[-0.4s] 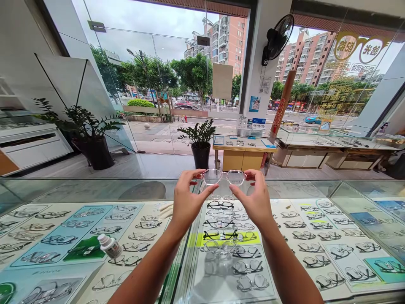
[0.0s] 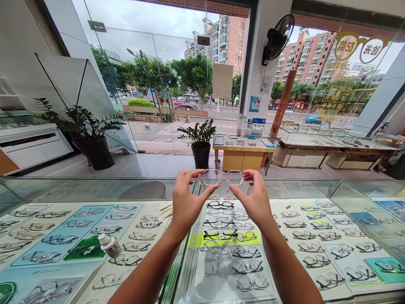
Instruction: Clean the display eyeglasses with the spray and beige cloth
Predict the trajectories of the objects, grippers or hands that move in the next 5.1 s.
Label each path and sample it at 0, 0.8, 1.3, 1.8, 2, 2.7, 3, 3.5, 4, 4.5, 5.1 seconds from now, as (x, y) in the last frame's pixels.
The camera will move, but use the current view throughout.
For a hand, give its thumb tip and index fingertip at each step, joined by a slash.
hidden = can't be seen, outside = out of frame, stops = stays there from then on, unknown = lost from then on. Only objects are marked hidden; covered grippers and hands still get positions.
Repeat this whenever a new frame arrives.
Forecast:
clear thin-rimmed eyeglasses: (223, 177) (222, 177) (223, 175) (222, 175) (222, 175) (223, 176) (220, 175) (220, 183) (218, 184) (224, 179) (229, 183)
left hand: (217, 183)/(205, 171) (217, 183)/(204, 171) (216, 181)/(205, 171) (215, 181)/(205, 170) (214, 182)/(203, 169) (216, 185)/(203, 168) (213, 183)/(200, 163) (218, 193)/(219, 170) (217, 196)/(219, 172) (215, 185)/(211, 172) (226, 187)/(225, 190)
right hand: (232, 185)/(243, 175) (232, 185)/(242, 175) (234, 183)/(244, 171) (234, 183)/(244, 171) (245, 177)/(246, 171) (251, 175)/(248, 173) (247, 176)/(246, 173) (231, 187)/(228, 188) (227, 192)/(227, 196) (229, 187)/(228, 191) (236, 194)/(232, 194)

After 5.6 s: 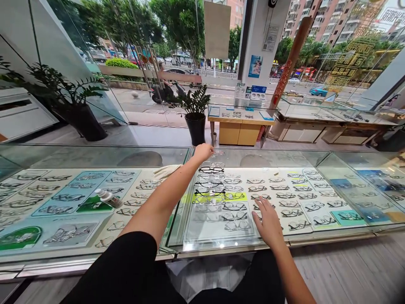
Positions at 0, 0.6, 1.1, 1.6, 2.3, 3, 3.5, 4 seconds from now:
clear thin-rimmed eyeglasses: (216, 154) (214, 162) (214, 162) stops
white display case drawer: hidden hidden (231, 258) (232, 256) (238, 268) (238, 281) stops
left hand: (215, 154)/(213, 154) (211, 157)/(211, 156) (91, 236)/(102, 236) (198, 256)/(195, 260) (200, 283)/(197, 290) (198, 277)/(193, 246) (193, 278)/(190, 249) (192, 276)/(190, 247)
right hand: (255, 211)/(254, 201) (254, 209)/(254, 201) (256, 211)/(257, 202) (258, 211)/(258, 202) (260, 214)/(260, 204) (225, 167)/(226, 167) (214, 165)/(215, 162) (213, 164)/(215, 159)

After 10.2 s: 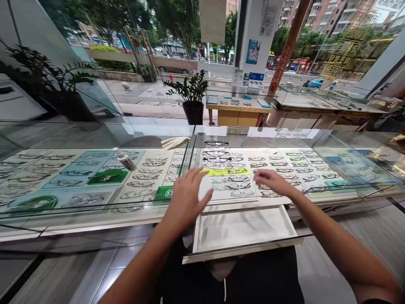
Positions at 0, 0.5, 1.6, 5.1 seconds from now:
black round-rimmed eyeglasses: (216, 144) (218, 145) (224, 136) hidden
left hand: (209, 188)/(209, 175) (218, 148)/(217, 146) (221, 144)/(218, 142) unknown
right hand: (256, 181)/(255, 185) (273, 167)/(274, 164) stops

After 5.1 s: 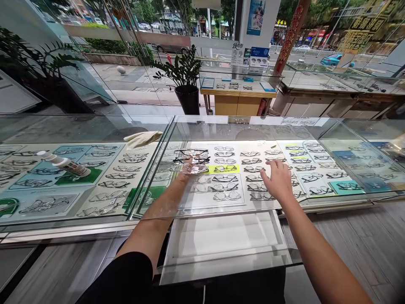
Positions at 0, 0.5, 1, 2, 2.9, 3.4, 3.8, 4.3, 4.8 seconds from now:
black angular-framed eyeglasses: (192, 160) (192, 160) (192, 160) (192, 162) (186, 149) (192, 255) (206, 235) (199, 187) (199, 188)

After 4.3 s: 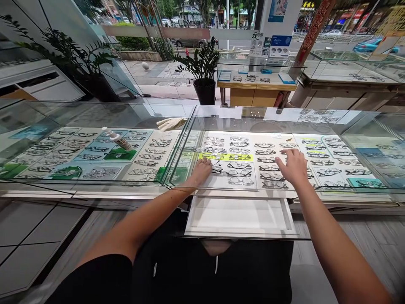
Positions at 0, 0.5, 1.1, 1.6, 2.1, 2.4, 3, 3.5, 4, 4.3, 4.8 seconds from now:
pale wire-framed eyeglasses: (213, 151) (213, 151) (213, 151) (213, 151) (213, 151) (213, 151) (213, 151) (213, 151) (213, 152) (213, 152) (209, 217)
left hand: (208, 170)/(212, 169) (211, 173)/(212, 172) (219, 174)/(214, 169) (220, 174)/(214, 169) (218, 174)/(213, 171) (216, 181)/(205, 183) (226, 198)/(215, 194) (218, 213)/(212, 214) (211, 159)/(212, 156) (211, 159)/(212, 155) (205, 222)/(211, 222)

